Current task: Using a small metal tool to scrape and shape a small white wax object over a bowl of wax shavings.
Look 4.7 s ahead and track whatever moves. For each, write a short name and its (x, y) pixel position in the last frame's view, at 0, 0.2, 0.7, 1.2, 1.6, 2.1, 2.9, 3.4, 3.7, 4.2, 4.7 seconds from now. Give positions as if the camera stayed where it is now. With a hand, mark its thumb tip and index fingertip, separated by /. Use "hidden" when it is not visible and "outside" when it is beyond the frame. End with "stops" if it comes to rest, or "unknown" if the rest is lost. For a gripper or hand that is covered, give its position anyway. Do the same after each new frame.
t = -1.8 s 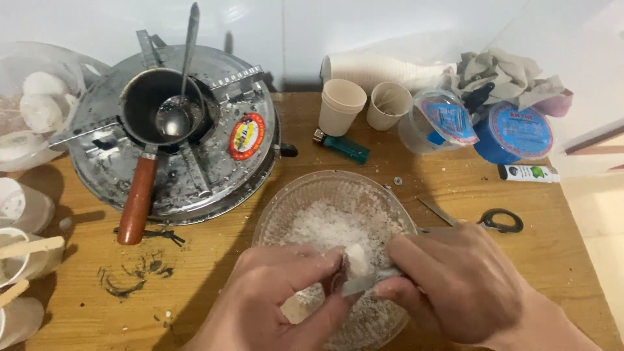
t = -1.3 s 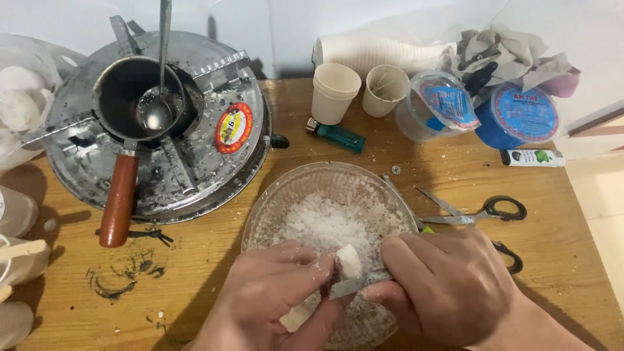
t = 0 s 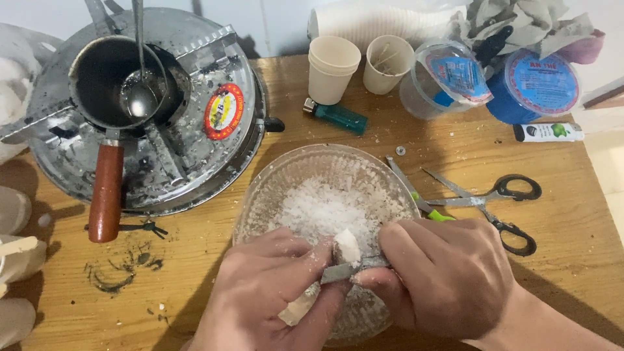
small white wax piece: (345, 248) (345, 246) (351, 261) (350, 254) (354, 251) (353, 254) (349, 246) (355, 254) (354, 258) (354, 245) (352, 260)
slim metal utility knife: (359, 266) (361, 263) (351, 286) (345, 276) (345, 268) (352, 278) (343, 261) (358, 276) (352, 277) (341, 251) (357, 285)
left hand: (346, 272)/(338, 260) (343, 276)/(339, 255) (351, 293)/(339, 268) (353, 277)/(338, 270) (360, 263)/(338, 279) (350, 275)/(341, 253) (359, 263)/(349, 261) (348, 276)/(341, 273) (358, 273)/(344, 274) (358, 257)/(339, 279) (343, 269)/(321, 289)
right hand: (365, 279)/(409, 270) (362, 275)/(368, 220) (371, 283)/(351, 226) (370, 275)/(351, 225) (373, 269)/(351, 227) (374, 272)/(344, 215) (368, 268)/(352, 222) (380, 270)/(344, 214) (378, 268)/(342, 225) (371, 261)/(338, 219) (381, 280)/(340, 223)

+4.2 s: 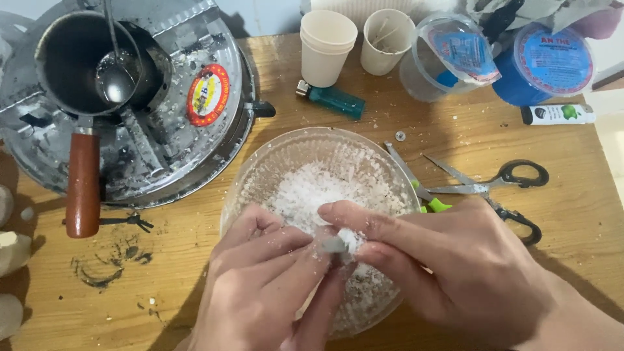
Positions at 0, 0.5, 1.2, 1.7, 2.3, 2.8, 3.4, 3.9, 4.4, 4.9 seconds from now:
small white wax piece: (348, 239) (346, 255) (337, 234) (347, 246) (348, 232) (351, 242) stops
slim metal utility knife: (334, 245) (351, 280) (322, 235) (350, 262) (338, 246) (339, 250) (342, 257) (344, 264) (341, 249) (343, 261)
left hand: (352, 252)/(331, 275) (335, 264)/(312, 286) (340, 248)/(325, 264) (348, 266)/(341, 254) (345, 258)/(342, 239) (349, 258)/(341, 264) (343, 261)/(339, 238) (348, 268)/(338, 248) (349, 261)/(342, 247) (348, 265)/(341, 239)
right hand: (366, 255)/(331, 210) (377, 275)/(333, 214) (355, 249)/(326, 196) (370, 268)/(331, 204) (373, 255)/(334, 197) (373, 259)/(338, 210) (371, 268)/(333, 198) (367, 270)/(339, 204) (375, 264)/(336, 210) (371, 265)/(339, 207)

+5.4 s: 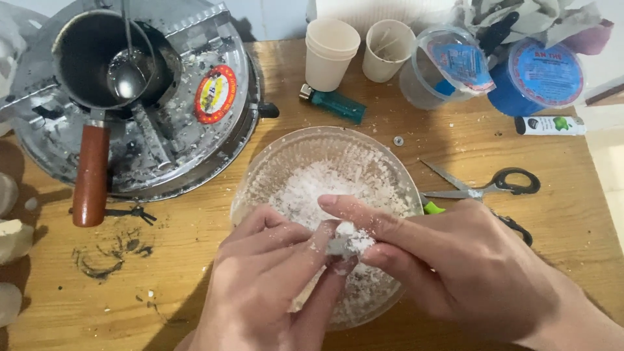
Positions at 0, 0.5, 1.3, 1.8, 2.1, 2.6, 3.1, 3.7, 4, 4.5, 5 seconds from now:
small white wax piece: (346, 232) (349, 246) (348, 243) (344, 232) (346, 240) (339, 220) (331, 200) (331, 207) (338, 215) (355, 248) (350, 220)
slim metal utility knife: (339, 247) (344, 270) (344, 264) (334, 236) (344, 260) (332, 225) (384, 200) (396, 200) (393, 230) (379, 259) (377, 236)
left hand: (342, 258)/(337, 241) (351, 268)/(324, 278) (357, 261)/(335, 268) (343, 248)/(323, 276) (350, 264)/(343, 250) (330, 224)/(322, 205) (319, 219)/(318, 198) (344, 229)/(326, 240) (349, 250)/(339, 248) (336, 257)/(329, 266) (330, 234)/(333, 231)
right hand: (374, 261)/(336, 204) (377, 263)/(333, 219) (374, 262)/(334, 215) (369, 252)/(330, 203) (369, 265)/(329, 210) (365, 233)/(338, 183) (349, 214)/(440, 211) (369, 223)/(444, 192) (388, 247)/(361, 170) (370, 271)/(341, 185) (377, 250)/(345, 172)

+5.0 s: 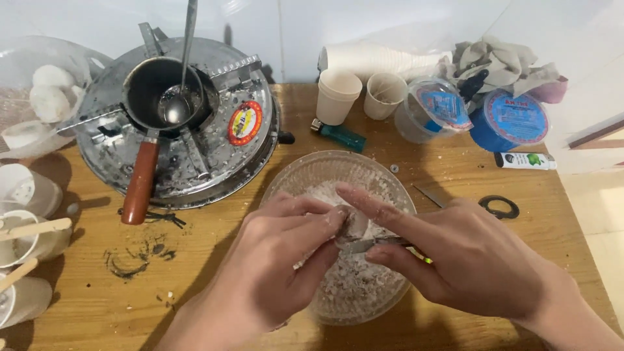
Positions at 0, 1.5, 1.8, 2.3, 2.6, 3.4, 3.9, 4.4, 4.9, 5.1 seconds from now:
small white wax piece: (353, 225) (353, 241) (354, 246) (354, 241) (354, 244) (332, 213) (341, 231) (345, 233) stops
slim metal utility knife: (375, 243) (356, 256) (358, 264) (354, 254) (353, 262) (374, 236) (357, 251) (355, 245) stops
left hand: (337, 237)/(340, 234) (358, 257)/(321, 275) (353, 261)/(327, 271) (356, 258)/(322, 276) (354, 257)/(334, 272) (330, 224)/(323, 221) (335, 251)/(340, 224) (356, 251)/(342, 249) (349, 257)/(342, 247) (347, 261)/(344, 235)
right hand: (375, 256)/(349, 188) (373, 263)/(338, 216) (369, 270)/(336, 215) (372, 263)/(334, 215) (371, 267)/(336, 215) (371, 252)/(359, 183) (365, 261)/(342, 205) (369, 252)/(342, 205) stops

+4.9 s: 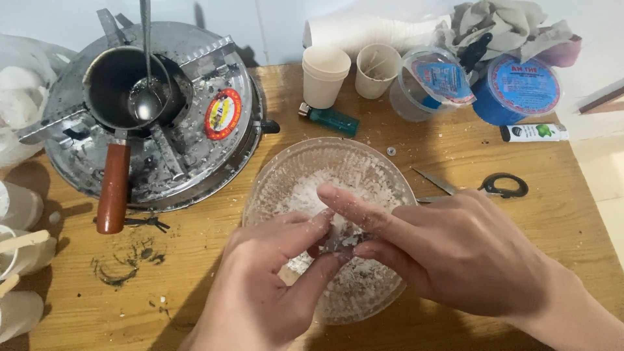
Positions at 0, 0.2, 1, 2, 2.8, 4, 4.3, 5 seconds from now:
slim metal utility knife: (349, 242) (347, 241) (335, 236) (328, 238) (330, 240) (334, 242) (324, 231) (327, 217)
left hand: (341, 254)/(334, 242) (339, 257)/(336, 229) (339, 252)/(336, 231) (348, 257)/(355, 230) (348, 256)/(358, 238) (343, 264)/(337, 230) (350, 248)/(351, 258) (345, 243)/(337, 253)
right hand: (362, 251)/(331, 195) (364, 249)/(330, 196) (360, 240)/(327, 197) (361, 240)/(328, 202) (360, 240)/(329, 203) (364, 244)/(325, 202) (359, 236)/(331, 197) (364, 229)/(328, 188)

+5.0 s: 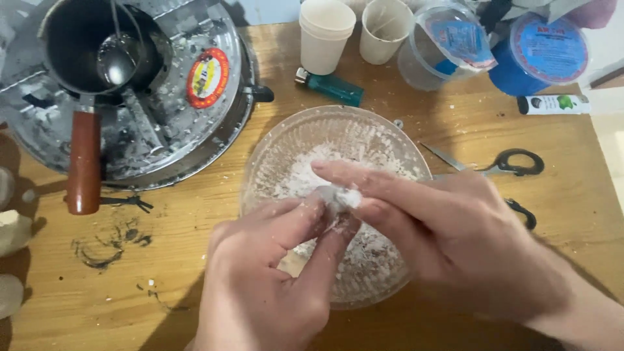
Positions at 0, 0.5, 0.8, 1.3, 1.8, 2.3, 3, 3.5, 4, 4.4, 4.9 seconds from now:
small white wax piece: (342, 198) (349, 207) (348, 209) (342, 197) (352, 210) (343, 198) (336, 195) stops
slim metal utility knife: (328, 197) (351, 227) (333, 217) (324, 190) (339, 222) (325, 190) (353, 215) (339, 212) (353, 214) (335, 212) (332, 206)
left hand: (348, 226)/(339, 238) (350, 244)/(347, 213) (356, 227)/(348, 245) (354, 224)/(344, 205) (354, 233)/(349, 227) (348, 216)/(338, 208) (338, 217)/(320, 188) (344, 221)/(326, 193) (334, 217)/(324, 192) (343, 216)/(326, 197) (333, 210)/(320, 190)
right hand: (370, 211)/(329, 164) (378, 228)/(334, 175) (372, 219)/(338, 177) (380, 222)/(338, 159) (376, 223)/(336, 178) (364, 212)/(332, 175) (366, 226)/(333, 160) (367, 217)/(336, 169) (369, 224)/(337, 162) (367, 221)/(334, 167) (368, 220)/(332, 170)

